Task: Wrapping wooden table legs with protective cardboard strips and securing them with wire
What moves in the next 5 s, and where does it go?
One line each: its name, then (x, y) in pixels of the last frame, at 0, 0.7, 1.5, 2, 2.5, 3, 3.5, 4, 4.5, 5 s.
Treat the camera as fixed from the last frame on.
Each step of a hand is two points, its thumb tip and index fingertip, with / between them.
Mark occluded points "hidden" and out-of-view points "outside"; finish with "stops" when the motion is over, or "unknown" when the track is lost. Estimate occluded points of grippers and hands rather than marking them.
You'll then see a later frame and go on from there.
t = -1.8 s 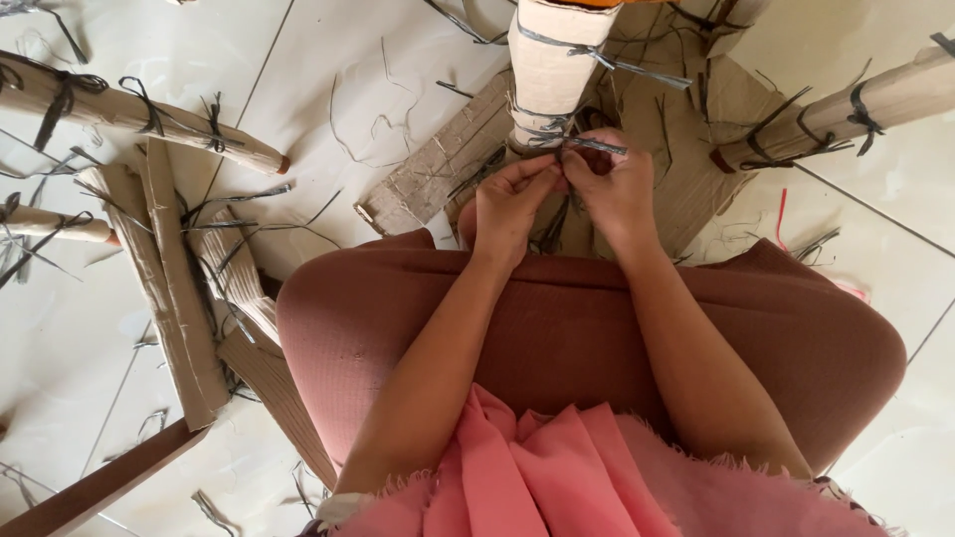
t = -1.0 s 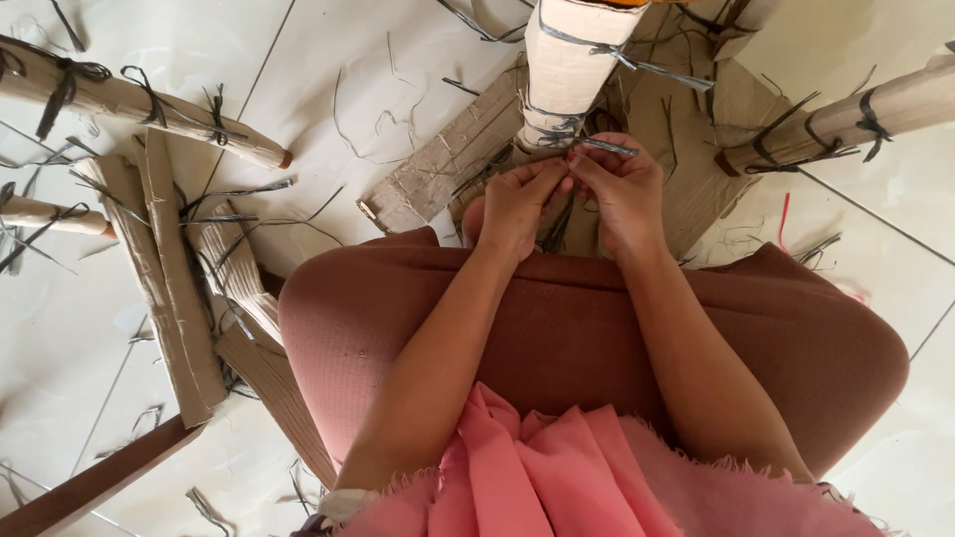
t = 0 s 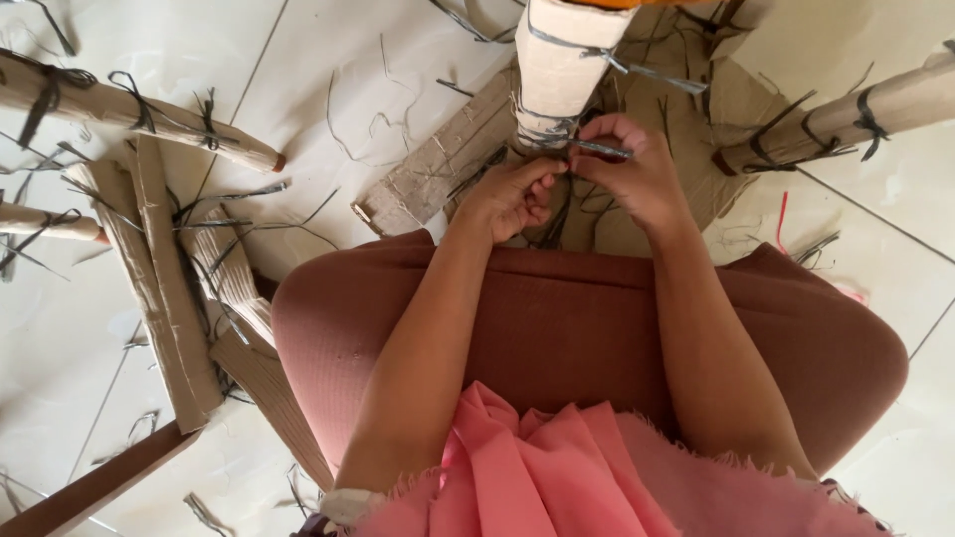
gray plastic twine: (566, 161) (562, 165) (551, 167) (554, 169) (552, 167) (550, 165) (532, 173) (525, 186) (503, 151) (516, 145)
left hand: (569, 169)/(553, 179) (551, 174)/(550, 178) (542, 179)/(543, 182) (537, 168)/(541, 175) (535, 168)/(540, 175) (537, 168)/(542, 175) (518, 185)/(527, 200) (527, 214)/(516, 203) (493, 150)/(490, 128) (501, 142)/(503, 122)
right hand: (568, 166)/(579, 138) (593, 148)/(633, 131) (556, 163)/(564, 151) (583, 151)/(584, 147) (566, 169)/(577, 143) (563, 158)/(568, 153) (629, 142)/(630, 148) (631, 198)/(658, 208) (618, 128)/(615, 121) (569, 133)/(552, 132)

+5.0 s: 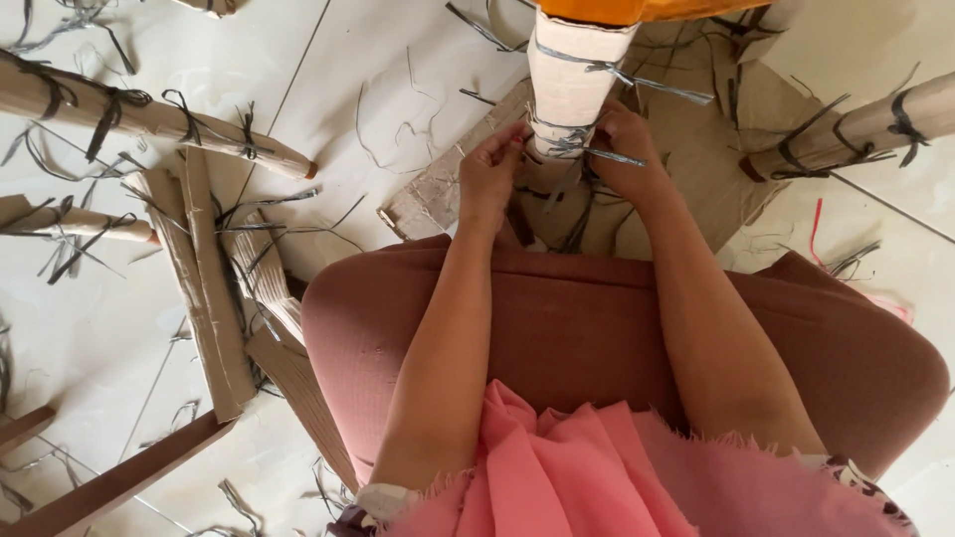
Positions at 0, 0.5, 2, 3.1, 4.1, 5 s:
gray plastic twine: (534, 146) (510, 168) (552, 187) (563, 183) (565, 176) (552, 187)
left hand: (520, 143)/(522, 124) (493, 177)/(498, 175) (539, 211)/(541, 204) (556, 179)/(568, 182) (555, 172)/(542, 174) (522, 174)/(536, 178)
right hand: (588, 134)/(570, 133) (590, 159)/(588, 155) (543, 211)/(545, 215) (563, 203)/(561, 199) (574, 192)/(569, 205) (574, 189)/(566, 185)

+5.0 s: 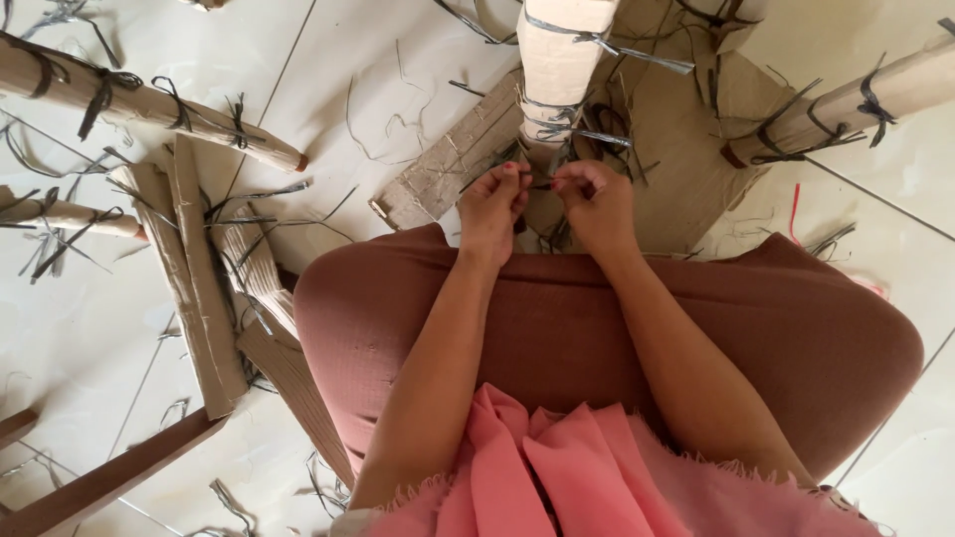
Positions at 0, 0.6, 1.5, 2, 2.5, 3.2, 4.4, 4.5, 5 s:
gray plastic twine: (542, 179) (552, 172) (563, 168) (560, 168) stops
left hand: (512, 166)/(526, 171) (534, 184)/(534, 186) (558, 168)/(552, 165) (564, 173)/(555, 164) (562, 176)/(552, 164) (566, 170)/(554, 162) (558, 162)/(546, 163) (562, 162)/(548, 164) (549, 165)/(543, 168)
right hand: (564, 180)/(555, 176) (587, 151)/(577, 155) (579, 177)/(571, 174) (585, 172)/(581, 171) (573, 185)/(571, 185) (587, 163)/(583, 165) (562, 174)/(565, 173) (558, 173)/(563, 170) (567, 172)/(568, 164)

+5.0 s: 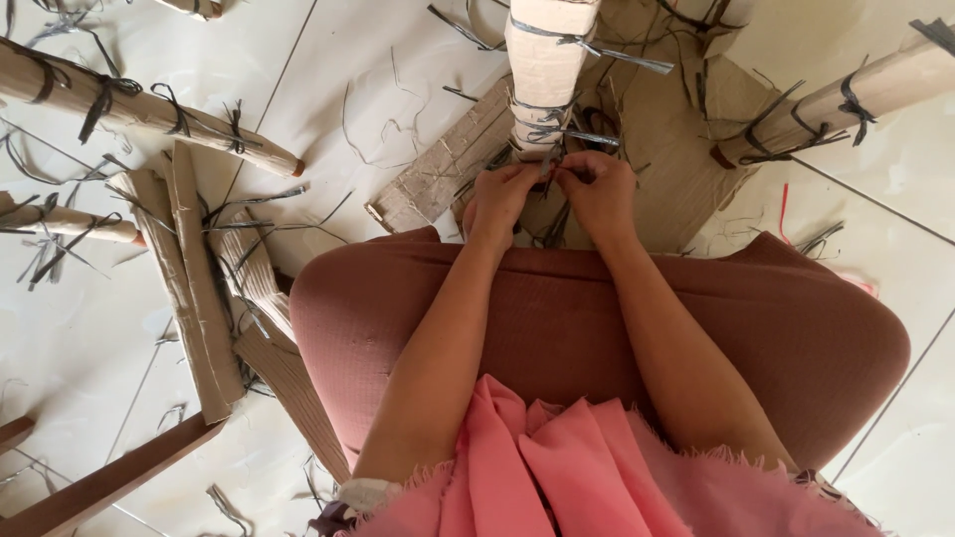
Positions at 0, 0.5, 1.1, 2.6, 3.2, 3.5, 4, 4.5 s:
left hand: (544, 163)/(538, 167) (544, 168)/(538, 173) (551, 166)/(541, 170) (544, 179)/(534, 173) (534, 175)/(529, 172) (519, 167)/(520, 162) (522, 184)/(523, 180) (525, 181)/(526, 178)
right hand: (562, 170)/(562, 163) (563, 172)/(558, 166) (562, 166)/(567, 159) (567, 169)/(568, 157) (616, 140)/(623, 138) (603, 157)/(610, 151) (582, 201)/(594, 178) (600, 169)/(604, 167)

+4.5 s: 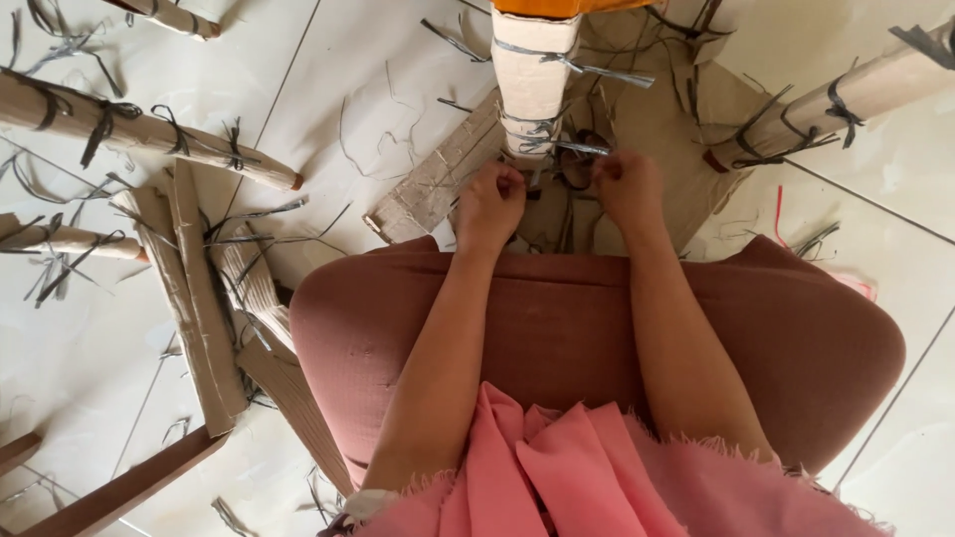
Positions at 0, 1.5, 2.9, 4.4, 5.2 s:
round wooden table: (534, 57) (534, 57) outside outside outside
gray plastic twine: (537, 176) (544, 218) (362, 46) (338, 107) (457, 94)
left hand: (518, 187)/(520, 185) (519, 160)/(533, 165) outside (362, 41)/(387, 23) (522, 77)/(523, 8)
right hand: (593, 174)/(598, 171) (586, 271)/(596, 270) (678, 29)/outside outside/(726, 15) outside

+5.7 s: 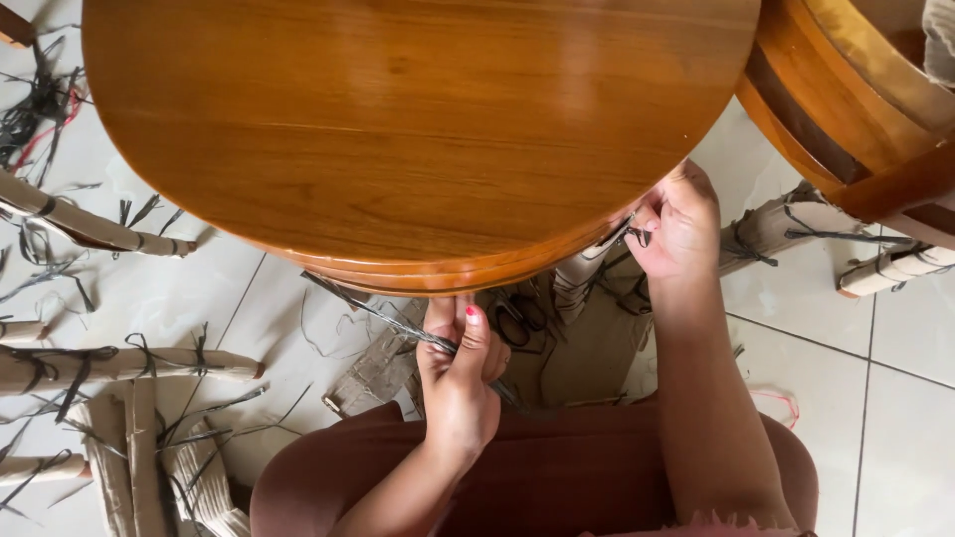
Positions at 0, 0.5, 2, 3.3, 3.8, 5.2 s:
round wooden table: (418, 119) (435, 123) (451, 82) (499, 183) (497, 201) (411, 117)
gray plastic twine: (418, 334) (291, 332) (326, 264) (387, 383) (206, 298) (195, 241)
left hand: (474, 309)/(470, 267) (345, 343)/(360, 327) (350, 273)/(303, 246) (391, 386)/(346, 363) (186, 294)/(251, 271) (201, 230)/(245, 221)
right hand: (673, 149)/(633, 177) (633, 259)/(614, 272) (466, 265)/(436, 293) (545, 361)/(516, 352) (654, 363)/(640, 324) (630, 221)/(614, 206)

